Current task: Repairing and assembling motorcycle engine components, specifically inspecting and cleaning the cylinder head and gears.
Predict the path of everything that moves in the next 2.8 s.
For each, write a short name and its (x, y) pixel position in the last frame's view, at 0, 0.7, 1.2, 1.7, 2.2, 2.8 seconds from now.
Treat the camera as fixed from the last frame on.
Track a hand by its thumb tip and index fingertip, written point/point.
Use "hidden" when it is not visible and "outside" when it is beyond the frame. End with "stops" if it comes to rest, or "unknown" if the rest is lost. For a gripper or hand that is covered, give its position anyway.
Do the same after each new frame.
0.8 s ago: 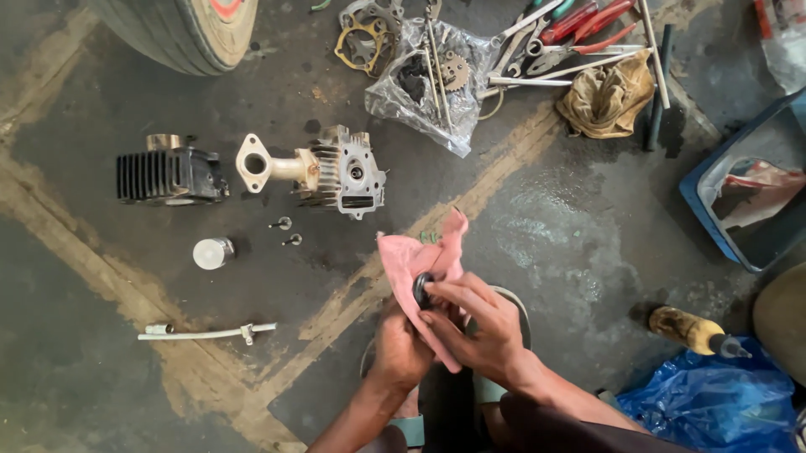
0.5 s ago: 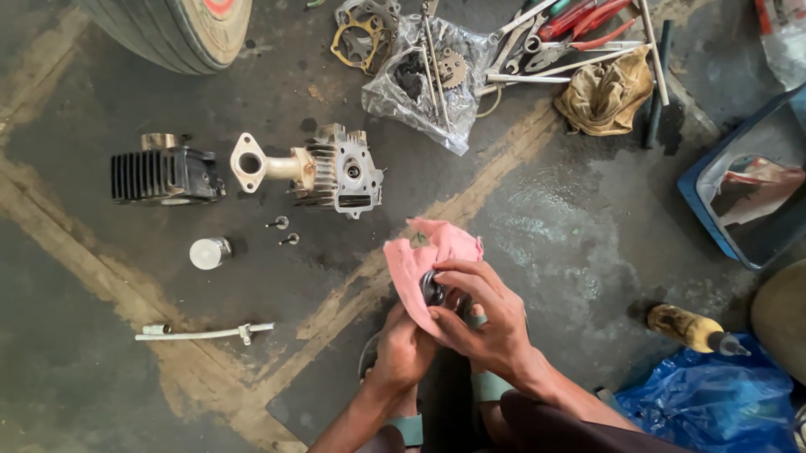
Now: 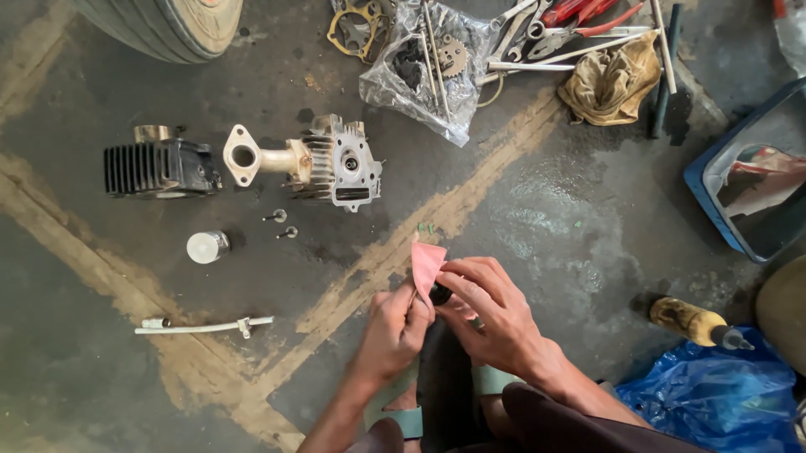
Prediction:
pink cleaning cloth: (426, 264) (437, 269) (439, 277) (434, 281) (426, 280) (429, 264)
left hand: (421, 296)/(426, 295) (444, 309)/(444, 275) (420, 309)/(434, 282) (436, 295)/(443, 272) (420, 289)/(436, 283) (415, 275)/(423, 263)
right hand: (441, 308)/(443, 272) (449, 320)/(443, 279) (454, 301)/(454, 264) (456, 301)/(455, 264) (442, 313)/(436, 293) (439, 296)/(440, 272)

